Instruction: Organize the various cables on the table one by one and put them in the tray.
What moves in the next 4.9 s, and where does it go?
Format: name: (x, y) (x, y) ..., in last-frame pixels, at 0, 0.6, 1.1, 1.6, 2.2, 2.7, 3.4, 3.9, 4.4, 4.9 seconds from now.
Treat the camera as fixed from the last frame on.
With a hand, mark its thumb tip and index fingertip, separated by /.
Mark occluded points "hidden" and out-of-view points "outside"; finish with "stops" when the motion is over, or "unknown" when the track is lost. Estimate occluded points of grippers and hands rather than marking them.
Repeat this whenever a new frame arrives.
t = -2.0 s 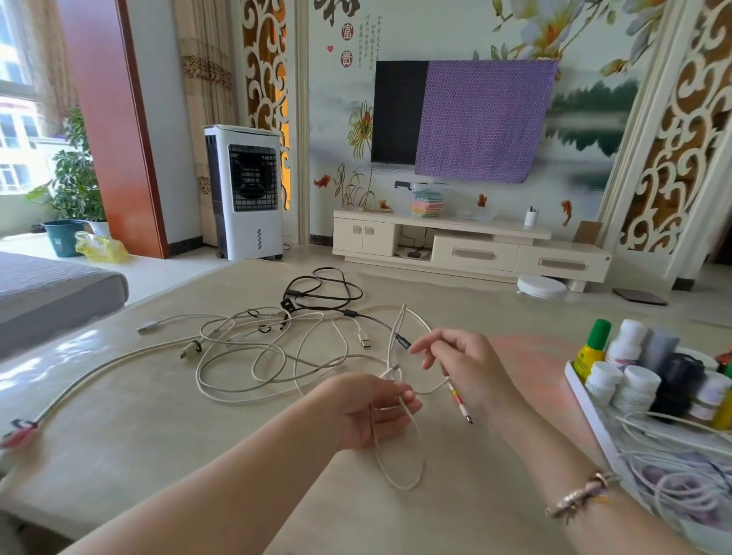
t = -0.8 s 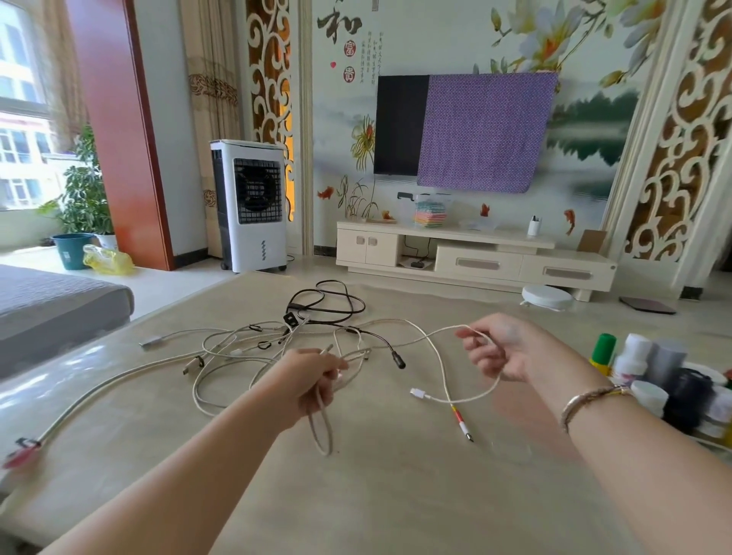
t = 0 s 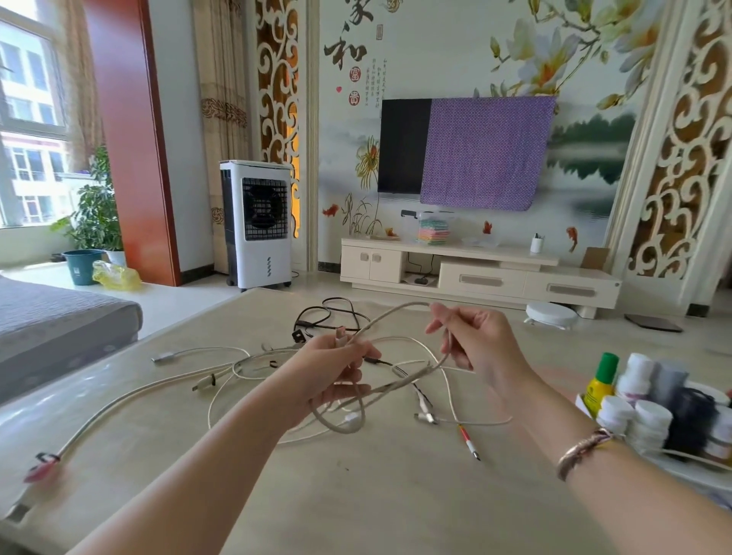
thick beige USB cable: (360, 372) (383, 373) (378, 366) (379, 338) (370, 334) (390, 325) (370, 345) (309, 312) (336, 278) (375, 248)
left hand: (372, 344)/(379, 355) (441, 369)/(419, 371) (425, 371)/(395, 365) (369, 331)/(370, 335) (308, 325)/(319, 334) (383, 308)/(380, 288) (404, 317)/(400, 322) (325, 274)/(328, 278) (324, 218)/(331, 222) (363, 188)/(369, 190)
right hand: (433, 302)/(427, 329) (438, 298)/(433, 312) (445, 282)/(441, 322) (459, 261)/(452, 286) (463, 281)/(460, 315) (457, 276)/(459, 300) (392, 273)/(378, 279) (372, 415)/(382, 432) (373, 362)/(376, 334) (395, 306)/(408, 297)

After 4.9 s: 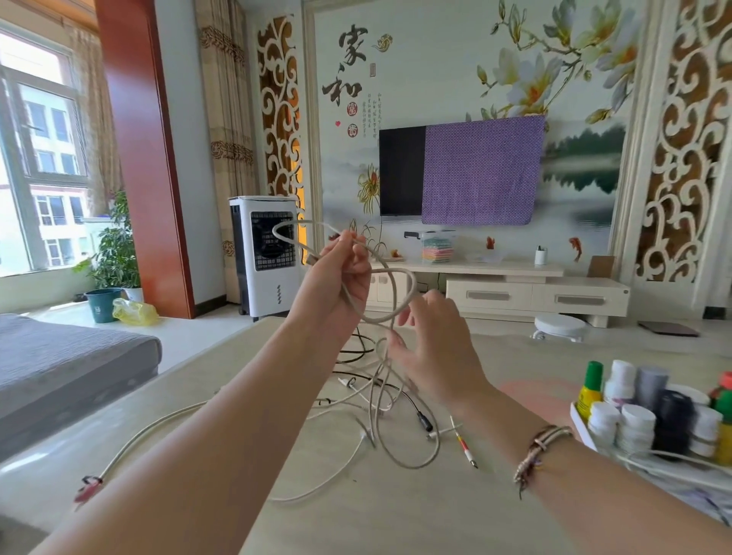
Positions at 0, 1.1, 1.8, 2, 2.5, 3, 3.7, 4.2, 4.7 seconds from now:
thick beige USB cable: (366, 280) (341, 298) (356, 330) (346, 345) (347, 356) (385, 369) (400, 406) (381, 382) (392, 381)
thin beige USB cable: hidden (465, 399) (483, 422) (482, 419) (482, 413) (487, 413) (492, 476) (482, 449) (484, 445)
left hand: (353, 231)/(357, 234) (317, 260)/(321, 264) (332, 294)/(331, 301) (325, 301)/(325, 309) (341, 312)/(336, 321) (408, 323)/(390, 332) (450, 374)/(437, 379) (387, 334)/(402, 360) (405, 345)/(411, 351)
right hand: (387, 329)/(398, 320) (428, 316)/(441, 324) (447, 361)/(456, 359) (455, 348)/(465, 365) (475, 346)/(490, 360) (434, 333)/(468, 341) (452, 347)/(450, 308) (449, 346)/(442, 346) (427, 363)/(436, 364)

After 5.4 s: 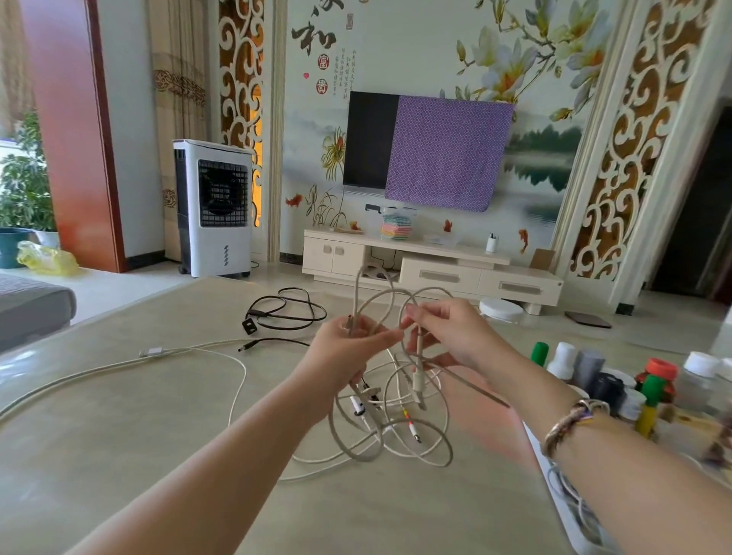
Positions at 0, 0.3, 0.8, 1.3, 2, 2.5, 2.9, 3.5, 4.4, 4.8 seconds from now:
thick beige USB cable: (366, 360) (378, 372) (386, 363) (337, 336) (288, 345) (225, 337) (239, 361) (281, 370) (302, 342) (297, 334)
thin beige USB cable: (429, 418) (432, 423) (437, 421) (414, 405) stops
black twist tie: hidden hidden hidden (293, 406) (293, 406) (293, 406) (299, 398) (325, 349) (402, 329) (353, 338)
left hand: (404, 334)/(387, 341) (411, 371)/(389, 357) (400, 353)/(396, 359) (355, 275)/(352, 309) (319, 325)/(317, 325) (235, 306)/(234, 309) (269, 326)/(262, 330) (321, 346)/(315, 349) (317, 295)/(326, 304) (290, 289)/(300, 291)
right hand: (404, 304)/(400, 330) (409, 310)/(414, 344) (430, 285)/(433, 312) (404, 269)/(396, 272) (312, 293)/(312, 300) (296, 397)/(302, 395) (298, 390)/(298, 392) (325, 357)/(325, 356) (395, 311)/(372, 313) (358, 323)/(336, 324)

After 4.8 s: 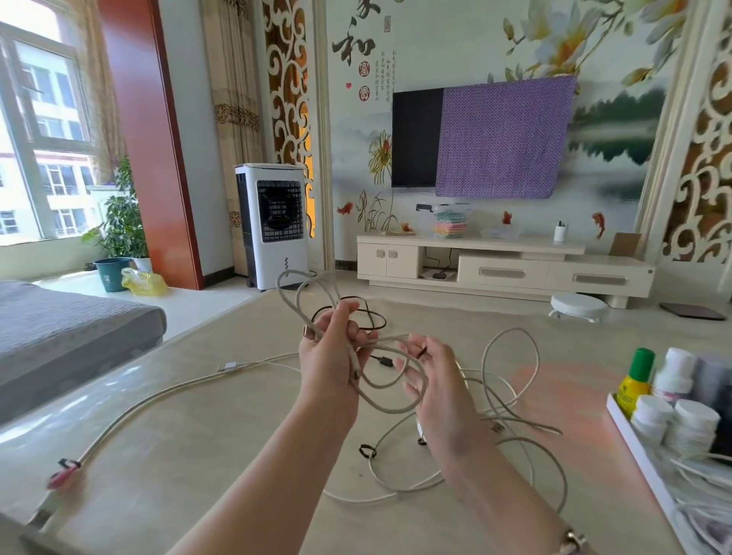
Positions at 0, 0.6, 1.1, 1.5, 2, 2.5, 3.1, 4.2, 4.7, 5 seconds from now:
thick beige USB cable: (360, 349) (387, 352) (384, 359) (392, 362) (385, 367) (386, 367) (356, 378) (390, 383) (395, 425) (413, 408)
black twist tie: (419, 352) (415, 361) (412, 368) (409, 375) (417, 384) (436, 363) (459, 337) (398, 376) (404, 408) (406, 394)
left hand: (350, 303)/(360, 305) (403, 320)/(414, 320) (391, 322)/(406, 336) (374, 309)/(427, 341) (355, 304)/(405, 332) (387, 308)/(413, 330) (386, 324)/(366, 352) (402, 329)/(418, 320) (426, 344)/(429, 385) (364, 322)/(408, 347)
right hand: (422, 335)/(400, 337) (450, 328)/(412, 353) (395, 354)/(412, 372) (383, 367)/(409, 396) (391, 376)/(403, 391) (395, 365)/(394, 377) (462, 350)/(438, 330) (384, 373)/(376, 366) (378, 407)/(360, 406) (389, 407)/(383, 401)

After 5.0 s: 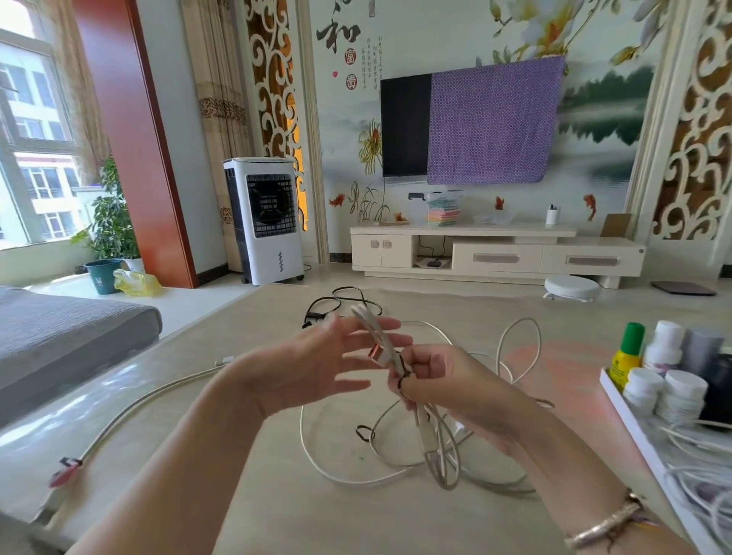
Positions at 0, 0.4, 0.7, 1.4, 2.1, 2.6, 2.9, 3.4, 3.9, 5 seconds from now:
thick beige USB cable: (409, 389) (428, 390) (433, 426) (433, 429) (420, 385) (390, 386) (412, 348) (545, 314) outside outside
thin beige USB cable: (492, 446) (492, 446) (492, 446) (492, 446) (492, 446) (492, 446) (492, 446) (492, 446) (492, 446) (601, 441)
black twist tie: (403, 375) (437, 389) (441, 422) (449, 418) (409, 374) (385, 381) (418, 348) (589, 319) hidden hidden
left hand: (357, 306)/(403, 330) (400, 344)/(419, 365) (441, 415)/(450, 399) (427, 386)/(432, 393) (384, 382)/(338, 365) (390, 387)/(372, 387) (419, 370)/(403, 324) (545, 343)/(563, 310) outside (514, 395)/(534, 408)
right hand: (386, 389)/(380, 383) (430, 405)/(425, 402) (423, 441)/(428, 436) (432, 447)/(436, 446) (402, 387)/(418, 391) (380, 363)/(380, 365) (407, 336)/(411, 334) (597, 281)/(593, 292) outside (572, 382)/(564, 395)

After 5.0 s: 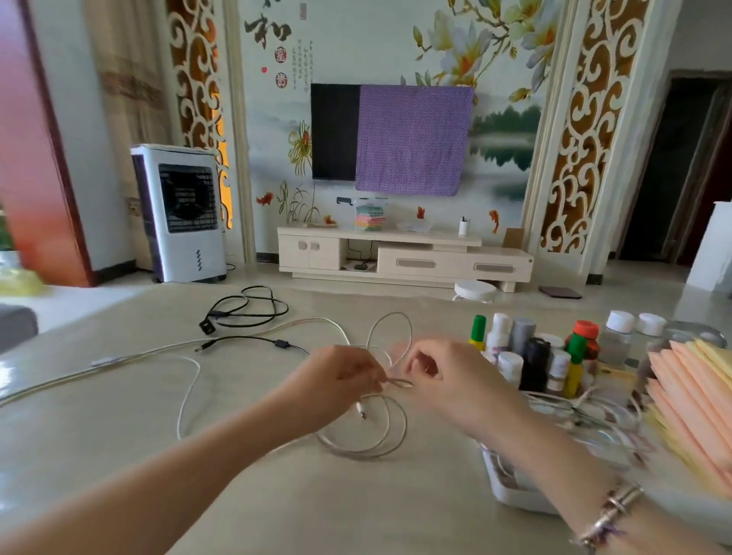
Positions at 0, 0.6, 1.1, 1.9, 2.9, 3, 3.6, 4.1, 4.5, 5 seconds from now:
thin beige USB cable: (377, 395) (346, 400) (319, 374) (293, 385) (273, 390) (275, 389) (321, 370) (300, 348) (307, 355) (296, 348)
left hand: (369, 375)/(384, 385) (321, 370)/(323, 360) (248, 279)/(274, 293) (242, 285)/(258, 286) (250, 343)/(279, 306) (248, 360)/(287, 321) (306, 344)/(298, 346) (266, 340)/(261, 346) (289, 337)/(286, 345) (290, 324)/(287, 350)
right hand: (411, 361)/(406, 373) (352, 350)/(350, 360) (304, 311)/(306, 310) (283, 336)/(287, 342) (295, 326)/(297, 333) (295, 334)/(297, 337) (321, 343)/(320, 333) (350, 353)/(340, 341) (334, 306)/(315, 318) (323, 287)/(317, 288)

